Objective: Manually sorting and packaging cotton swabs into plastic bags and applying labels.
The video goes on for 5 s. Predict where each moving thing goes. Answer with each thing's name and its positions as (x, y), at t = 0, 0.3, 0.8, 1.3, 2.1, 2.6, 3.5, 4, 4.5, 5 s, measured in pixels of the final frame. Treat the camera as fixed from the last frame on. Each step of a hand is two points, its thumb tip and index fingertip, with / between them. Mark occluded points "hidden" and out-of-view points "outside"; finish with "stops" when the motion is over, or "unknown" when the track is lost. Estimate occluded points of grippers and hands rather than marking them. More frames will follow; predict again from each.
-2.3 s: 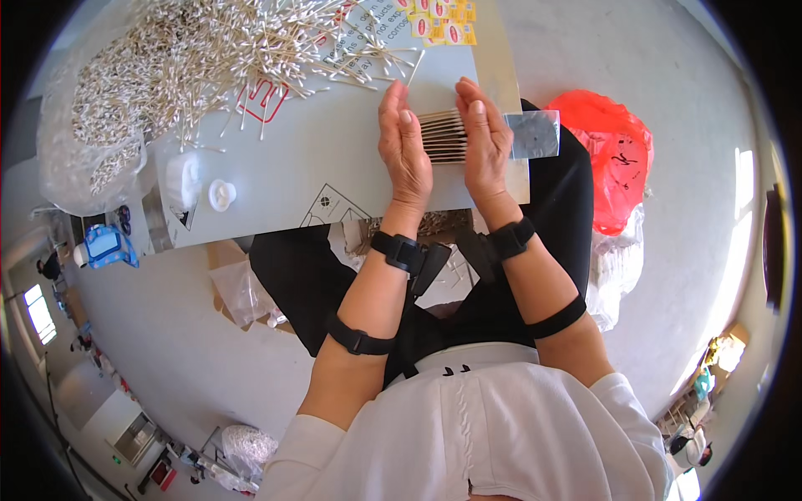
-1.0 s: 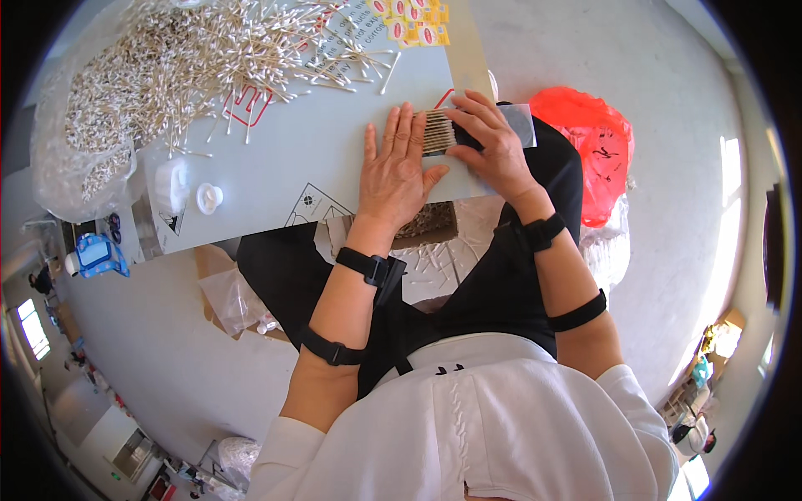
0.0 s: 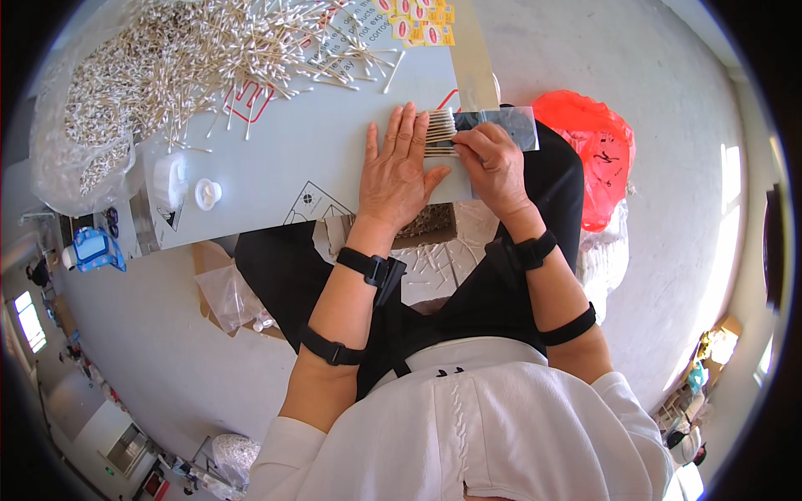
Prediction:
bunch of cotton swabs: (430, 133) (430, 132) (430, 134) (432, 134) (431, 135) (440, 134) (457, 133) stops
right hand: (461, 146)/(458, 139) (460, 144)/(456, 135) (459, 138)/(455, 127) (457, 132)/(453, 124) (457, 155)/(449, 113) (486, 134)/(491, 131) (484, 135)/(491, 138) stops

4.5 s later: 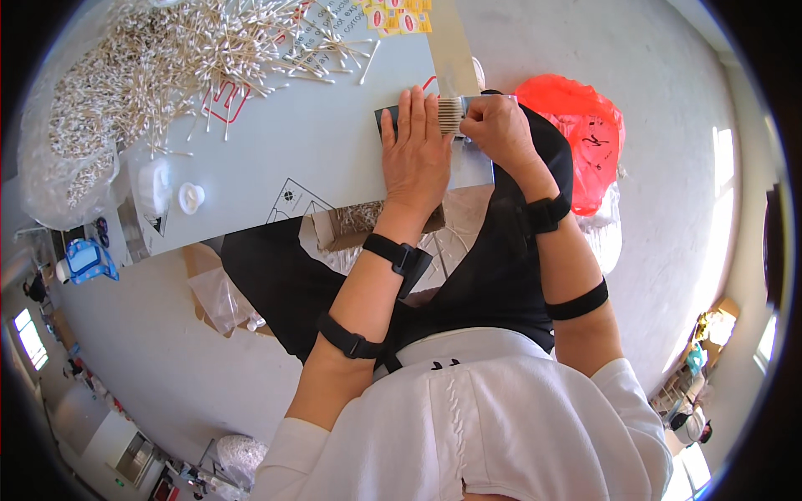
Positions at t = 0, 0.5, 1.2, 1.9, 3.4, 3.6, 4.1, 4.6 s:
small clear plastic bag: (487, 108) (489, 108) (495, 103) (488, 105) (501, 113) (495, 115) (507, 109) (509, 102)
left hand: (448, 137)/(432, 94) (470, 152)/(444, 97) (473, 154)/(448, 99) (456, 146)/(439, 97) (424, 99)/(412, 74) (429, 103)/(415, 73) (455, 146)/(440, 90) (457, 151)/(445, 98)
right hand: (466, 122)/(473, 126) (464, 123)/(471, 127) (464, 122)/(469, 127) (468, 124)/(476, 125) (500, 104)/(493, 108) (488, 101)/(481, 107) (480, 132)/(489, 130) (467, 120)/(467, 121)

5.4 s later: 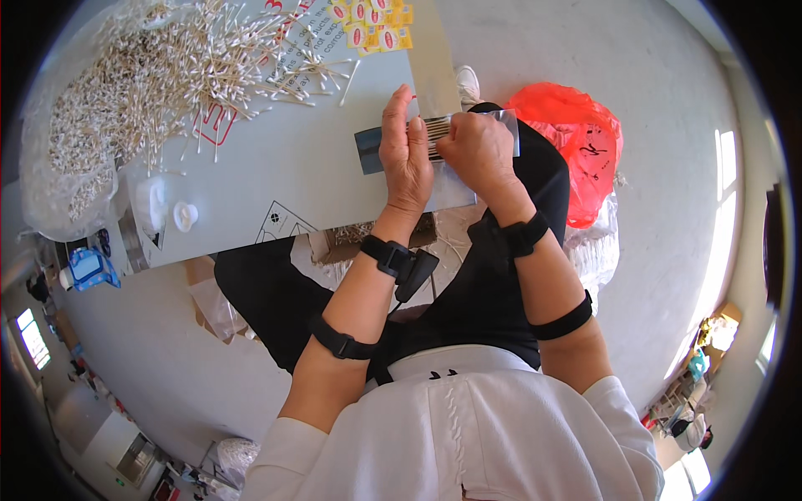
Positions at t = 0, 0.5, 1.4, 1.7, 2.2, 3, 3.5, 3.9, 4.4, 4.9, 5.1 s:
small clear plastic bag: (496, 124) (489, 123) (461, 142) (464, 142) (475, 132) stops
left hand: (421, 117)/(408, 89) (432, 133)/(422, 96) (458, 157)/(441, 108) (458, 160)/(434, 108) (436, 171)/(434, 136) (400, 159)/(399, 161) (410, 155)/(411, 156) (425, 144)/(417, 123) (446, 132)/(419, 91) unknown
right hand: (447, 137)/(456, 141) (455, 133)/(463, 138) (447, 122)/(457, 127) (464, 111)/(470, 109) (486, 115)/(475, 129) (474, 118)/(474, 134) (473, 118)/(473, 132) (478, 118)/(474, 131) (478, 118)/(472, 128) (468, 140)/(475, 150) (467, 136)/(472, 148)

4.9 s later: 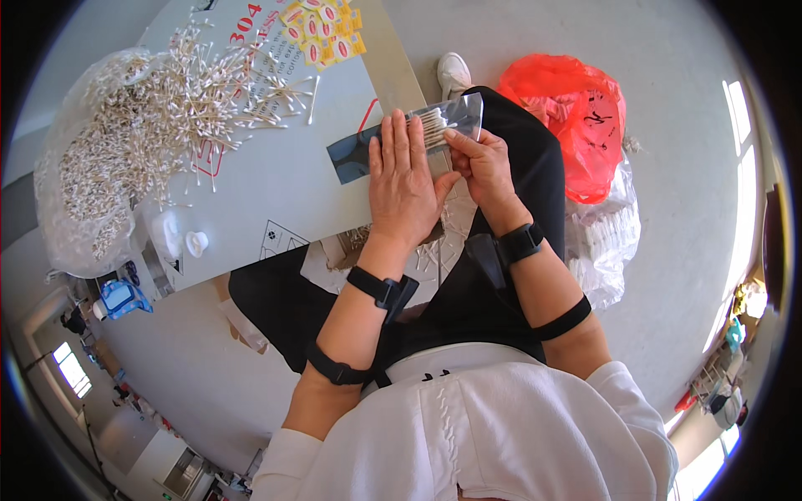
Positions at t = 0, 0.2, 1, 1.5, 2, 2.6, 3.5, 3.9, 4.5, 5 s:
right hand: (445, 131)/(454, 140) (443, 127)/(450, 138) (435, 125)/(432, 127) (436, 126)/(438, 131) (449, 119)/(452, 132) (450, 127)/(453, 134) (444, 132)/(449, 136) (452, 131)/(455, 139) (447, 98)/(441, 118) (440, 99)/(436, 117)

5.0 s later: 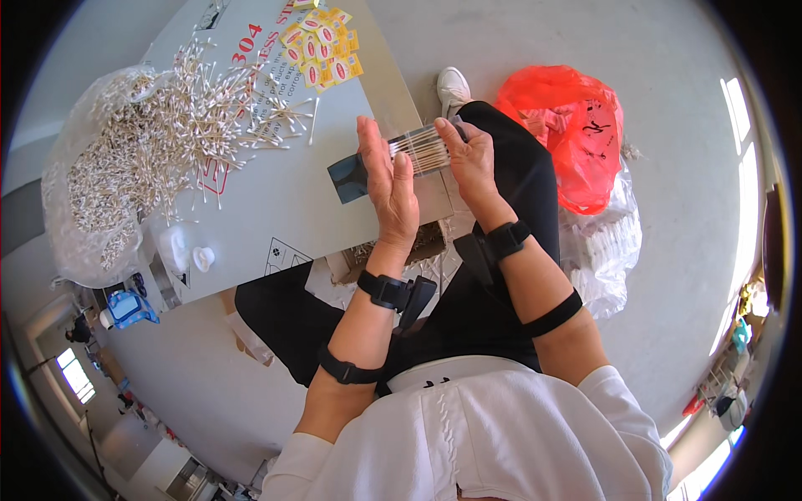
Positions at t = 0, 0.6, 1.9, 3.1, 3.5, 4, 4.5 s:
left hand: (408, 153)/(367, 117) (451, 189)/(407, 136) (410, 160)/(367, 119) unknown
right hand: (436, 119)/(433, 136) (451, 134)/(450, 149) (447, 133)/(451, 145) (445, 127)/(445, 137) (443, 129)/(440, 135) (464, 124)/(452, 139) (450, 129)/(446, 140)

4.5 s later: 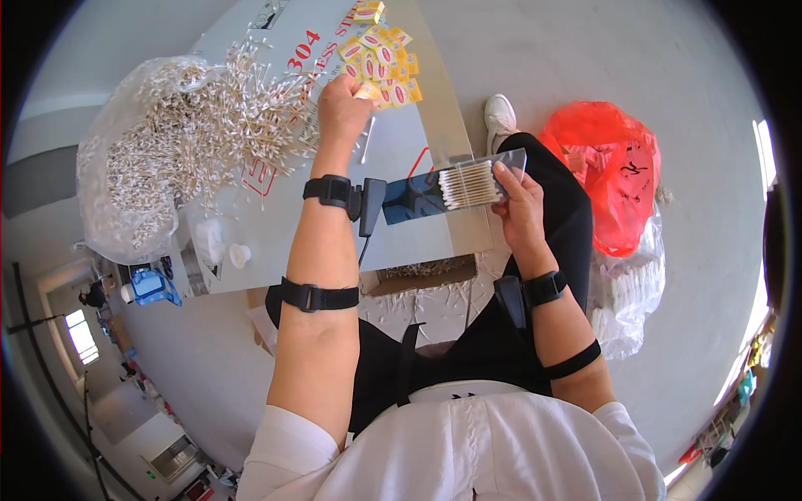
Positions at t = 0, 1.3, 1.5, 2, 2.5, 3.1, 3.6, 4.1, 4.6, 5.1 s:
dark flat metal plate: (451, 189) (452, 186) (449, 185) (452, 185) (448, 186) (445, 190) (444, 197) stops
yellow paper label: (368, 91) (461, 184) stops
left hand: (377, 99)/(365, 94) (446, 174)/(445, 172) (449, 174)/(447, 173) (468, 213)/(438, 162) (478, 218)/(430, 170) (472, 212)/(429, 162) (447, 156)/(452, 151) (460, 155)/(460, 158) (450, 155)/(448, 162) (432, 160)/(431, 159)
right hand: (500, 162)/(495, 172) (486, 165)/(487, 171) (485, 165)/(484, 171) (494, 155)/(487, 167) (489, 158)/(482, 168) (512, 169)/(505, 179) (491, 212)/(492, 215) (473, 227)/(474, 212) (470, 228)/(464, 211) (472, 228)/(471, 210)

